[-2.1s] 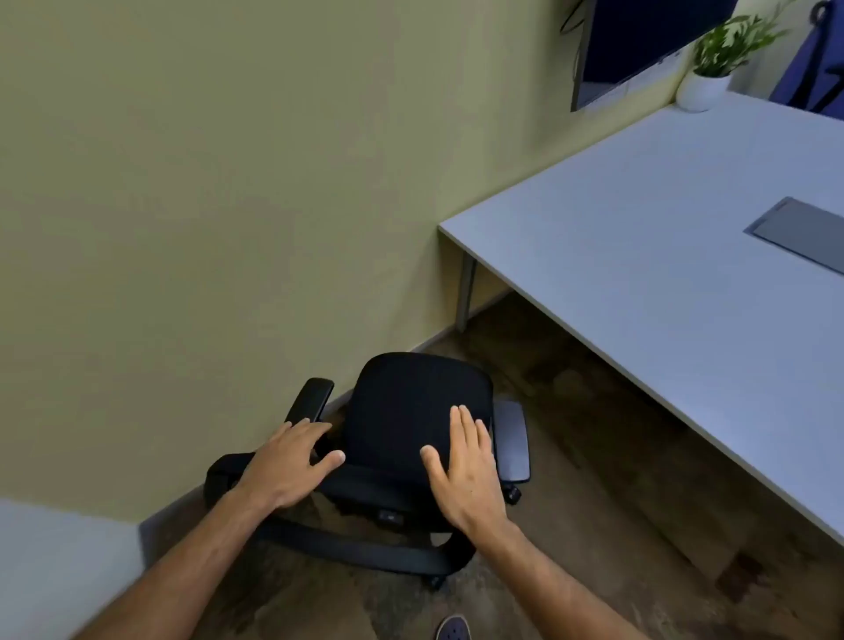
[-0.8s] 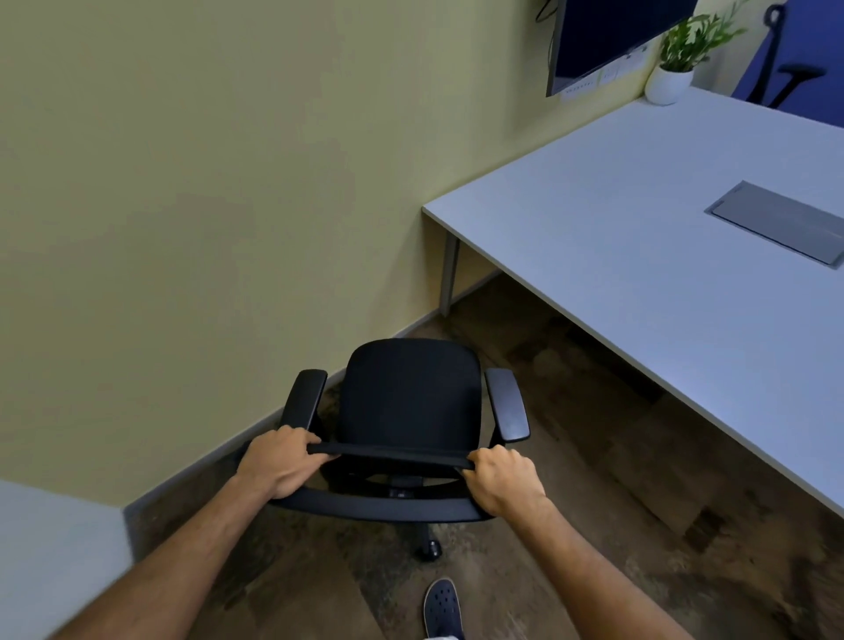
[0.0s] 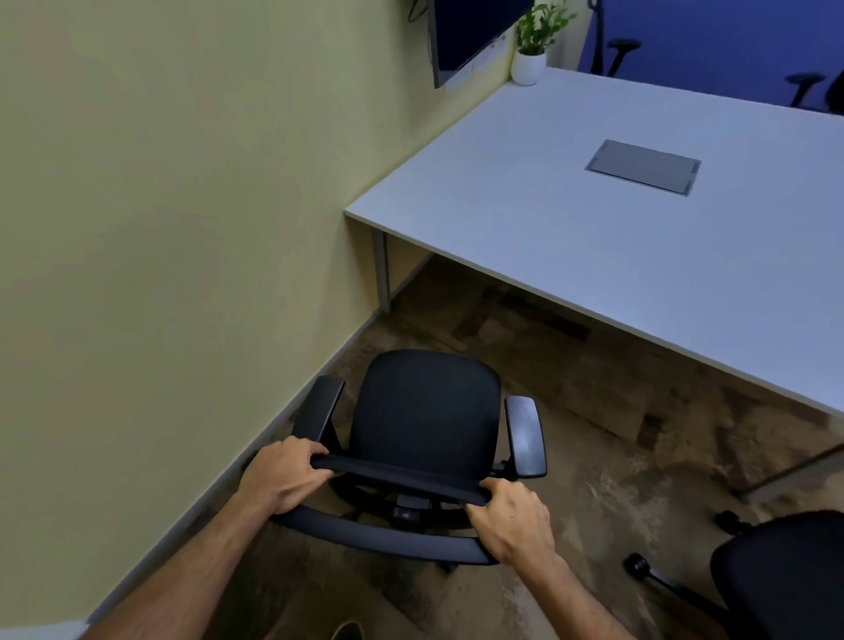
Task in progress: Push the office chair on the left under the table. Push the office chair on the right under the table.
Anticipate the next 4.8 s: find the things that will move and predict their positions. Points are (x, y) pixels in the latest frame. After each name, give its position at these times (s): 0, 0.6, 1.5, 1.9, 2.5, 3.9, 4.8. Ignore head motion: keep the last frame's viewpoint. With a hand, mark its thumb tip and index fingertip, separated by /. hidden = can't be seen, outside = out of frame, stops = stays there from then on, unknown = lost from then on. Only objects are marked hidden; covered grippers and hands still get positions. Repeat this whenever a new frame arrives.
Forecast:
black office chair: (411, 459) (374, 373) (404, 237) (419, 208) (436, 203) (499, 247) hidden
left hand: (333, 462)/(331, 450) (336, 365)/(335, 363) (385, 233)/(381, 239) (406, 201)/(399, 209) (424, 193)/(417, 203) (703, 401)/(721, 389) outside
right hand: (474, 500)/(475, 497) (430, 408)/(442, 409) (445, 261)/(459, 271) (461, 226)/(471, 237) (480, 217)/(486, 229) (815, 515)/outside outside

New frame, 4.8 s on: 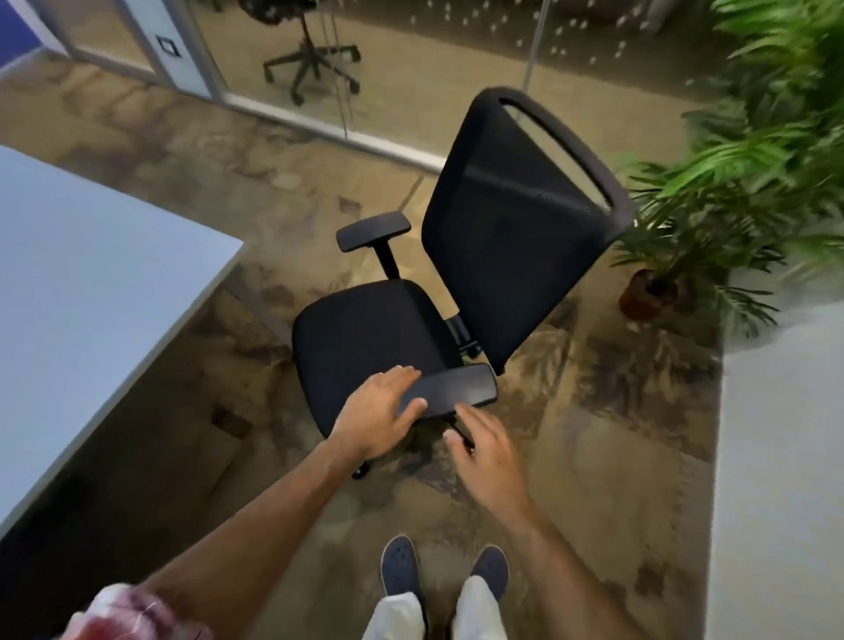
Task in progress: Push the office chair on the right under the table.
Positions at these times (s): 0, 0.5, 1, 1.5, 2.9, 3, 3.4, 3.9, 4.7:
black office chair: (442, 310) (442, 310) (442, 310) (442, 310) (442, 310) (442, 310) (442, 310) (446, 312) (438, 334)
left hand: (425, 396)/(417, 369) (399, 396)/(407, 393) (394, 394)/(402, 400) (394, 391)/(388, 383) (398, 369)/(384, 360) (398, 349)/(384, 340) (427, 254)/(413, 241) (553, 153)/(526, 144) (564, 274)/(537, 270)
right hand: (448, 431)/(456, 410) (403, 390)/(405, 384) (385, 382)/(418, 398) (384, 384)/(417, 402) (415, 355)/(423, 352) (416, 331)/(425, 322) (470, 188)/(470, 173) (533, 94)/(522, 102) (551, 186)/(520, 175)

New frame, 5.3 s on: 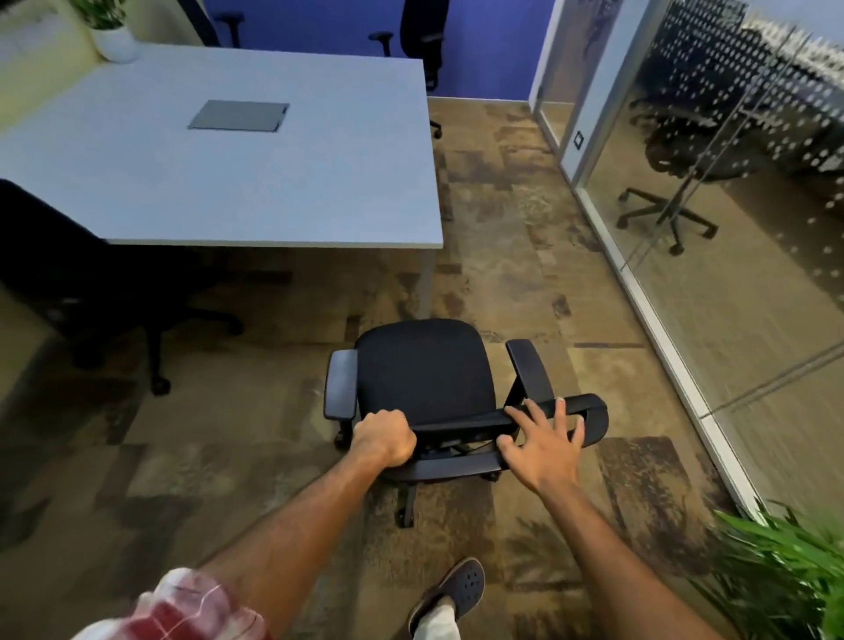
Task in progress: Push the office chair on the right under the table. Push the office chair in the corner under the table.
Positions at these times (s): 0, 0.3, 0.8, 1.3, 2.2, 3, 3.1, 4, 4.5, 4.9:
black office chair: (435, 412) (402, 419) (359, 430) (333, 388) (307, 315) (307, 304) (308, 304) (252, 339) (252, 339) hidden
left hand: (401, 431)/(396, 439) (352, 467)/(352, 461) (267, 474)/(280, 457) (227, 380)/(239, 375) (192, 230)/(208, 230) (205, 193)/(211, 194) (210, 194)/(212, 193) (359, 147)/(361, 132) (487, 125)/(479, 113) (525, 91)/(513, 90)
right hand: (504, 434)/(508, 408) (457, 449)/(465, 421) (416, 440)/(423, 429) (355, 358)/(367, 353) (294, 232)/(308, 238) (286, 196)/(300, 201) (285, 195)/(300, 201) (409, 158)/(426, 152) (520, 125)/(535, 113) (555, 94)/(568, 90)

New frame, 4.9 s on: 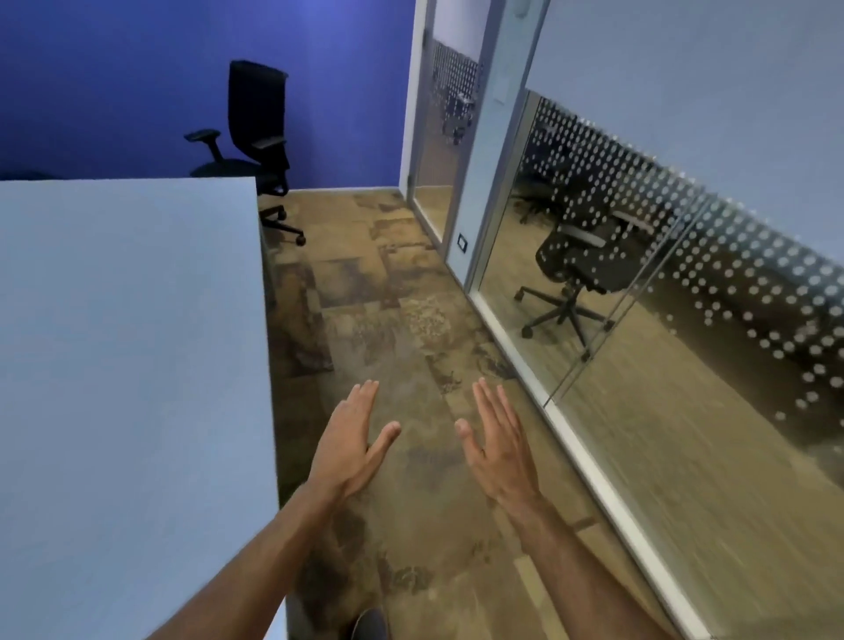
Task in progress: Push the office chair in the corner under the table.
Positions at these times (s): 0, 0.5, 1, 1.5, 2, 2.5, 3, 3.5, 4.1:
left hand: (399, 417)/(374, 379) (407, 256)/(387, 242) (372, 172)/(353, 164) (326, 125)/(313, 122) (304, 101)/(292, 98) (272, 96)/(264, 97) (250, 141)/(247, 146) stops
right hand: (461, 421)/(479, 380) (432, 253)/(436, 238) (388, 168)/(384, 157) (347, 128)/(349, 120) (319, 100)/(317, 98) (287, 101)/(286, 102) (256, 135)/(255, 137) (255, 146)/(262, 146) (256, 149)/(264, 150)

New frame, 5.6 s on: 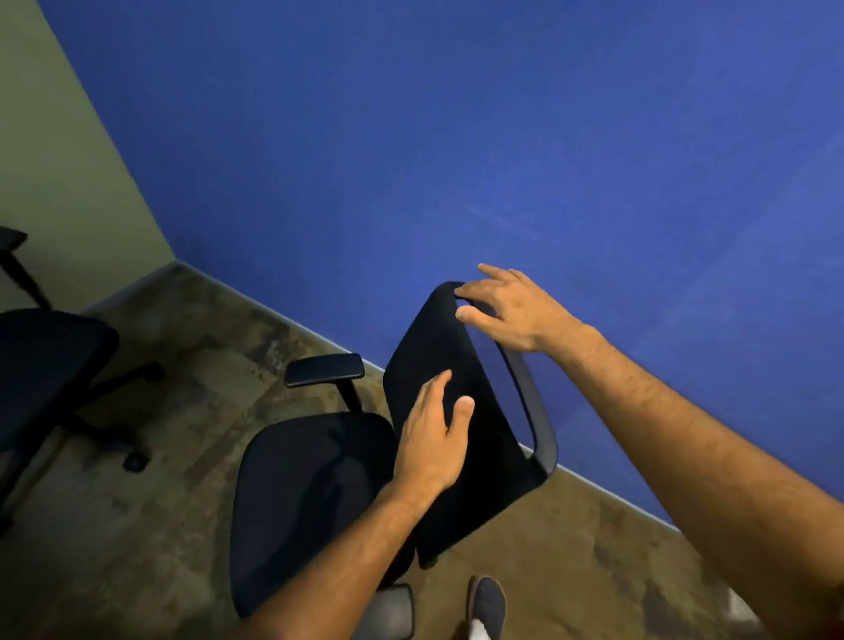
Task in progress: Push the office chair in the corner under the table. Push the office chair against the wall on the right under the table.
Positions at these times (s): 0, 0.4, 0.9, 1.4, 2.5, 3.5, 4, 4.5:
black office chair: (389, 475) (392, 479) (396, 470) (349, 472) (154, 552) outside outside outside
left hand: (464, 394)/(447, 365) (491, 368)/(453, 357) (486, 387)/(462, 399) (435, 400)/(426, 417) (153, 470)/(156, 497) outside outside outside
right hand: (460, 309)/(460, 292) (450, 320)/(431, 313) (456, 325)/(435, 332) (399, 329)/(388, 327) (105, 383)/(107, 396) outside outside outside

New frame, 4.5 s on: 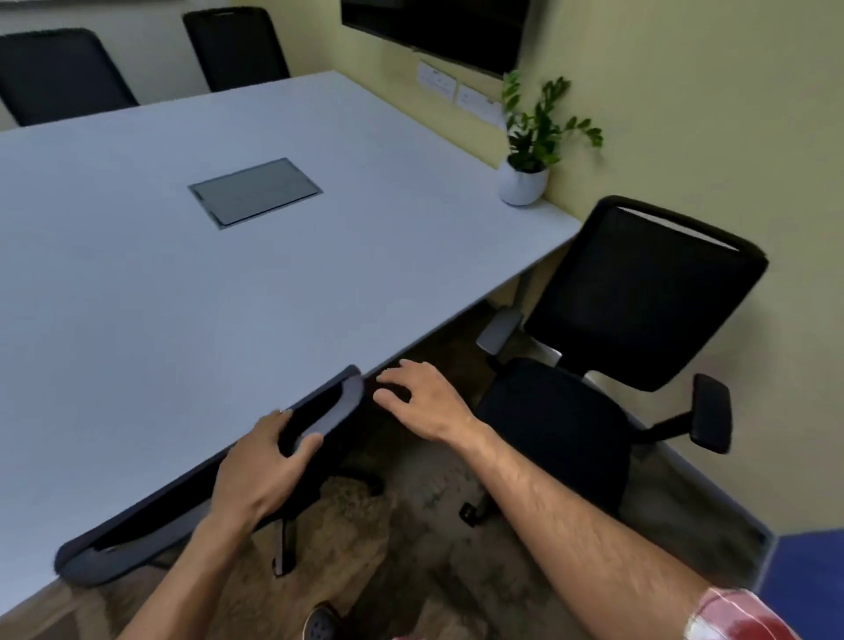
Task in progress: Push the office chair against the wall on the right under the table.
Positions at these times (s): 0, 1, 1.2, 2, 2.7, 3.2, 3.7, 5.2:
black office chair: (593, 376) (593, 376) (581, 372) (566, 384) (582, 432) (561, 436) (556, 440) (619, 476)
left hand: (318, 433)/(291, 412) (658, 278)/(617, 267) (674, 226)/(644, 212) (669, 217)/(636, 210) (748, 278)/(700, 263) (772, 351)/(712, 344) (771, 372)/(723, 367) outside
right hand: (376, 390)/(377, 380) (815, 282)/(809, 268) (791, 249)/(791, 235) (721, 259)/(714, 233) (780, 353)/(790, 314) (809, 356)/(786, 338) (716, 332)/(685, 329) outside

